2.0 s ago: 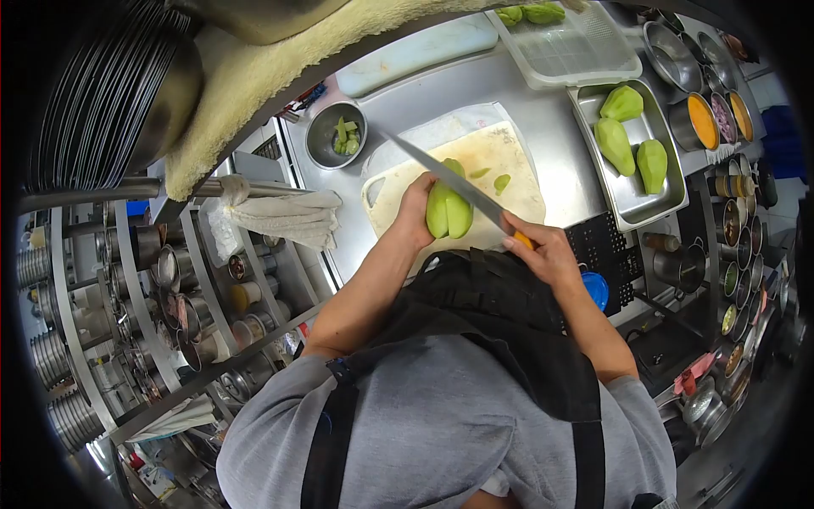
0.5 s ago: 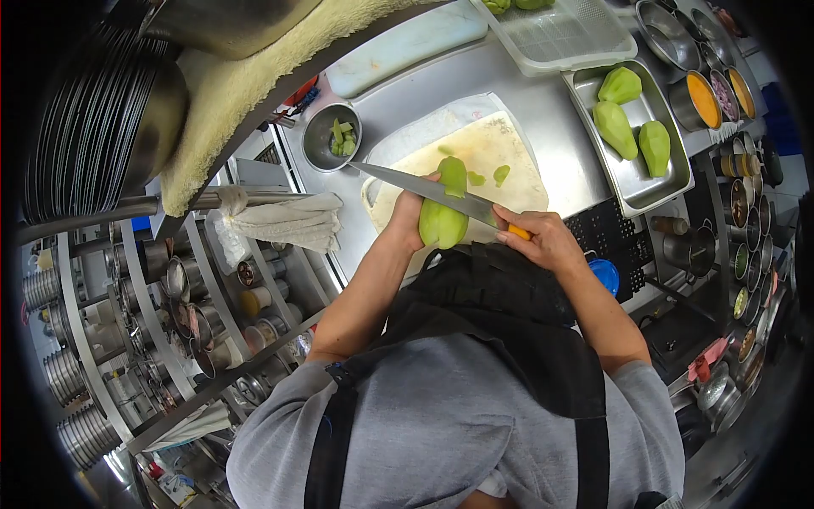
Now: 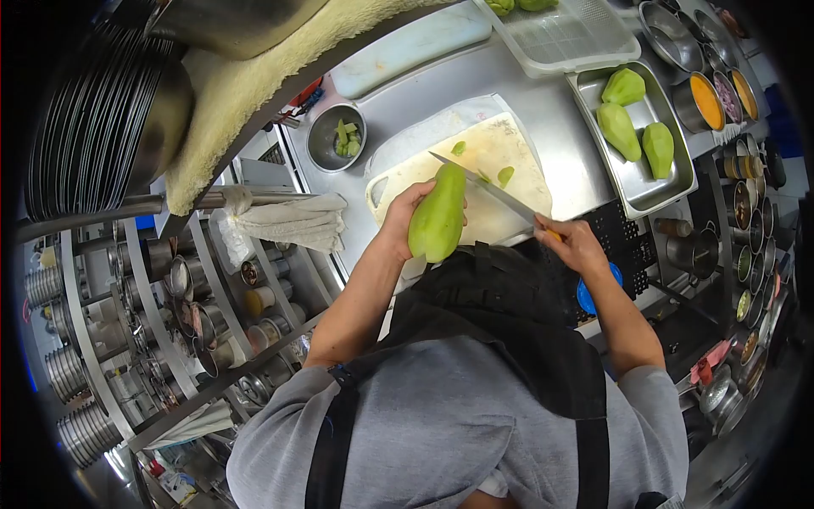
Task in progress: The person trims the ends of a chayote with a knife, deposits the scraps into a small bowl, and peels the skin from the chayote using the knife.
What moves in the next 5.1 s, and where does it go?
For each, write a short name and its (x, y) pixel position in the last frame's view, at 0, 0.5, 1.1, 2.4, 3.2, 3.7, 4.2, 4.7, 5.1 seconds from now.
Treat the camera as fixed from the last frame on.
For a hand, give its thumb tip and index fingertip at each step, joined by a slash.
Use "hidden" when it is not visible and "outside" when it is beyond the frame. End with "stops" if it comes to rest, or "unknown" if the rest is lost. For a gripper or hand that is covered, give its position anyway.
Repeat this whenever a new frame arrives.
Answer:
green chayote: (439, 216) (434, 181) (443, 173) (430, 185) (432, 190) (439, 177) (433, 193) (444, 178) (442, 196)
large knife with orange handle: (509, 201) (514, 167) (426, 221) (480, 176) (479, 175) (416, 214) (473, 179) (421, 213) (480, 178)
left hand: (430, 177)/(459, 184) (413, 150)/(447, 149) (423, 147)/(454, 144) (403, 167)/(427, 155) (404, 170)/(432, 159) (412, 162)/(442, 154) (409, 166)/(436, 157) (422, 163)/(447, 158) (420, 166)/(448, 161)
right hand: (536, 230)/(536, 212) (531, 216)/(532, 198) (477, 255)/(474, 214) (505, 225)/(508, 193) (509, 222)/(510, 193) (469, 247)/(462, 210) (505, 220)/(505, 191) (473, 245)/(467, 209) (513, 216)/(514, 193)

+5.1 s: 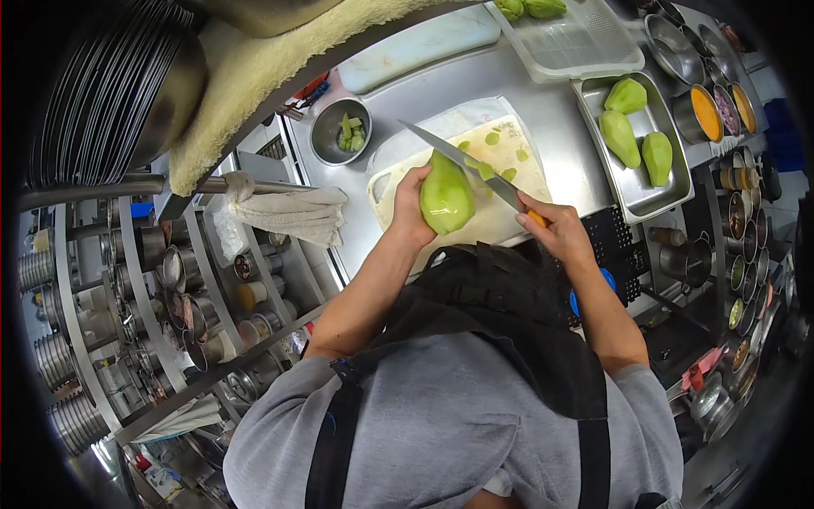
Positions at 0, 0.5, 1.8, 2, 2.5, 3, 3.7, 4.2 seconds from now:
green chayote: (446, 193) (452, 175) (447, 212) (442, 212) (439, 190) (459, 171) (450, 179) (444, 191)
large knife with orange handle: (486, 177) (433, 207) (476, 188) (482, 187) (505, 184) (435, 202) (459, 192) (478, 188)
left hand: (427, 162)/(454, 159) (434, 155)/(460, 153) (432, 176)/(456, 178) (429, 177)/(455, 181) (424, 163)/(457, 159) (434, 159)/(466, 154) (428, 161)/(459, 151) (422, 163)/(451, 154)
right hand: (517, 215)/(519, 193) (482, 236)/(476, 204) (513, 219)/(513, 196) (517, 219)/(517, 198) (526, 222)/(520, 217) (486, 241)/(484, 203) (503, 227)/(503, 196) (509, 220)/(509, 195)

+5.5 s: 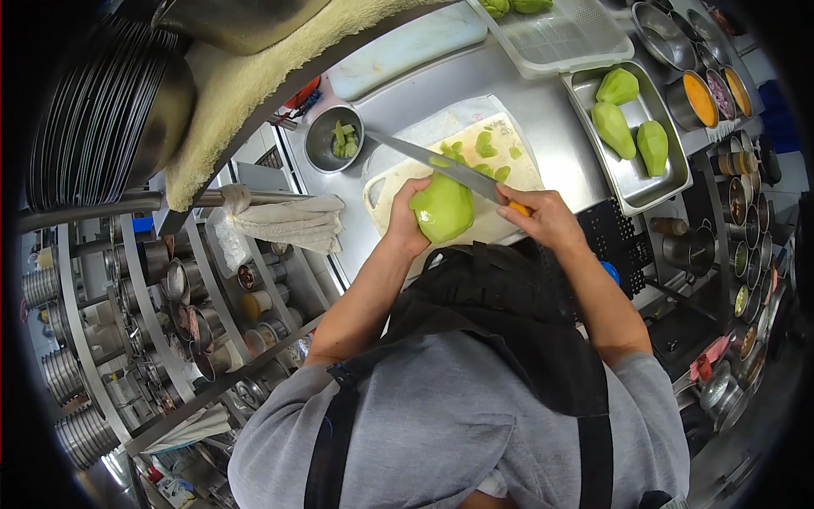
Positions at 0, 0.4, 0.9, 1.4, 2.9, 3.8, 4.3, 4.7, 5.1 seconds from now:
green chayote: (443, 206) (447, 196) (436, 208) (449, 191) (441, 173) (441, 173) (440, 172) (445, 173) (451, 170)
large knife with orange handle: (468, 178) (449, 194) (496, 183) (506, 180) (478, 171) (475, 171) (465, 156) stops
left hand: (424, 175)/(454, 172) (424, 167)/(454, 166) (417, 184)/(447, 178) (433, 177)/(450, 154) (436, 171)/(428, 146) (439, 171)/(429, 146) (440, 171)/(428, 146) (444, 175)/(428, 146) (453, 178)/(435, 146)
right hand: (500, 212)/(498, 188) (490, 225)/(487, 197) (521, 214)/(523, 197) (522, 210)/(519, 201) (480, 193)/(487, 166) (476, 195)/(482, 168) (459, 175)/(470, 152) (468, 177)/(479, 151) (473, 185)/(481, 148)

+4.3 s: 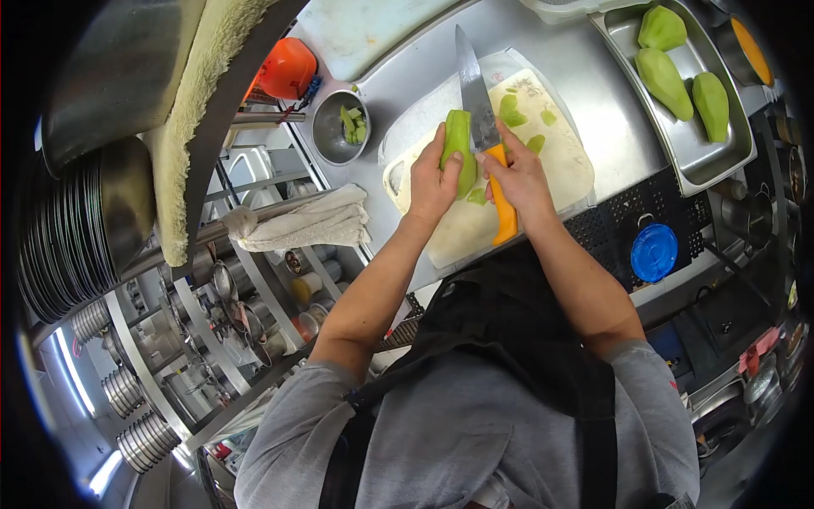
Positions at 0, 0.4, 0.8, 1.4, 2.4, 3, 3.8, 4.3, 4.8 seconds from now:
large knife with orange handle: (485, 131) (490, 132) (485, 130) (484, 133) (491, 145) (491, 143) (499, 150) (501, 148) (521, 138)
left hand: (457, 152)/(441, 122) (463, 156)/(440, 123) (474, 159)/(447, 123) (479, 156)/(449, 121) (477, 155)/(449, 122) (482, 152)/(451, 121) (486, 150)/(453, 120) (475, 148)/(448, 122) (449, 141)/(439, 123)
right hand: (478, 157)/(492, 123) (489, 159)/(501, 122) (495, 169)/(500, 121) (487, 163)/(491, 117) (498, 175)/(501, 131) (493, 170)/(497, 125) (501, 174)/(509, 130) (506, 183)/(520, 145) (521, 178)/(537, 143)

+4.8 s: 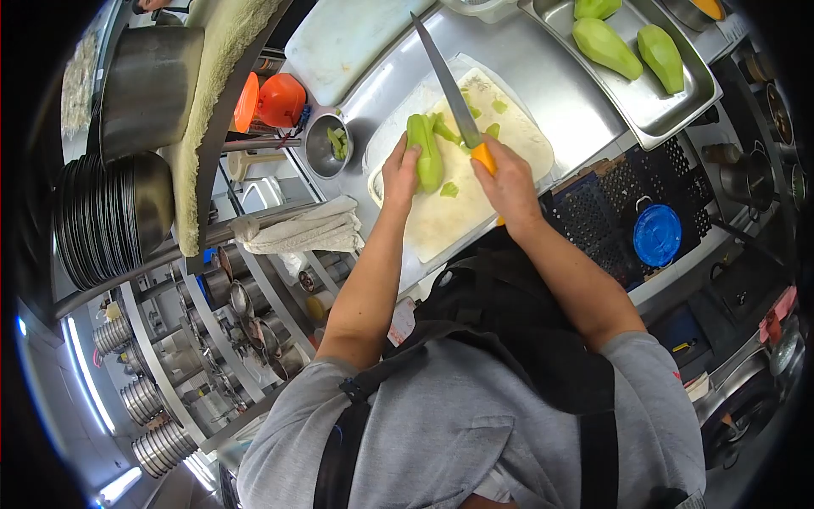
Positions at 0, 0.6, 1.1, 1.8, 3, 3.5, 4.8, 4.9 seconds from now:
green chayote: (425, 153) (421, 157) (422, 146) (425, 136) (423, 135) (429, 131) (426, 138) (426, 138)
large knife with orange handle: (467, 126) (487, 173) (498, 186) (505, 192) (516, 211) (535, 194) (493, 198) (494, 198)
left hand: (414, 143)/(408, 130) (401, 140)/(401, 130) (396, 132)/(398, 129) (404, 126)/(405, 121) (409, 132)/(404, 122) (416, 128)/(410, 117) (403, 121)/(407, 113) (399, 121)/(406, 116)
right hand: (474, 161)/(483, 128) (508, 205)/(506, 168) (520, 220)/(516, 182) (531, 227)/(524, 188) (543, 238)/(534, 203) (554, 230)/(552, 193) (523, 236)/(515, 193) (526, 237)/(516, 196)

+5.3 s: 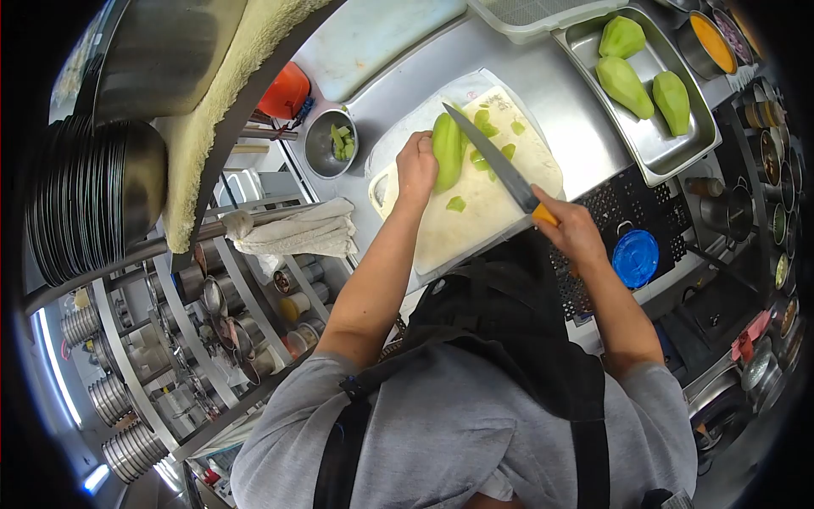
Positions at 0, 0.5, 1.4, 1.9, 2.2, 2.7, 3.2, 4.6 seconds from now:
green chayote: (446, 151) (439, 157) (447, 161) (446, 159) (445, 159) (444, 158) (445, 160) (452, 171)
large knife with orange handle: (514, 182) (529, 191) (492, 191) (480, 187) (467, 171) (458, 149) (459, 138) (476, 168)
left hand: (422, 133)/(430, 130) (422, 140)/(423, 142) (430, 145)/(425, 136) (433, 147)/(425, 135) (435, 148)/(426, 135) (434, 148)/(424, 136) (436, 149)/(424, 135) (447, 150)/(427, 140)
right hand: (536, 223)/(532, 186) (547, 233)/(554, 202) (503, 223)/(505, 188) (487, 216)/(495, 183) (473, 193)/(482, 158) (458, 172)/(472, 143) (458, 158)/(474, 130) (482, 191)/(491, 177)

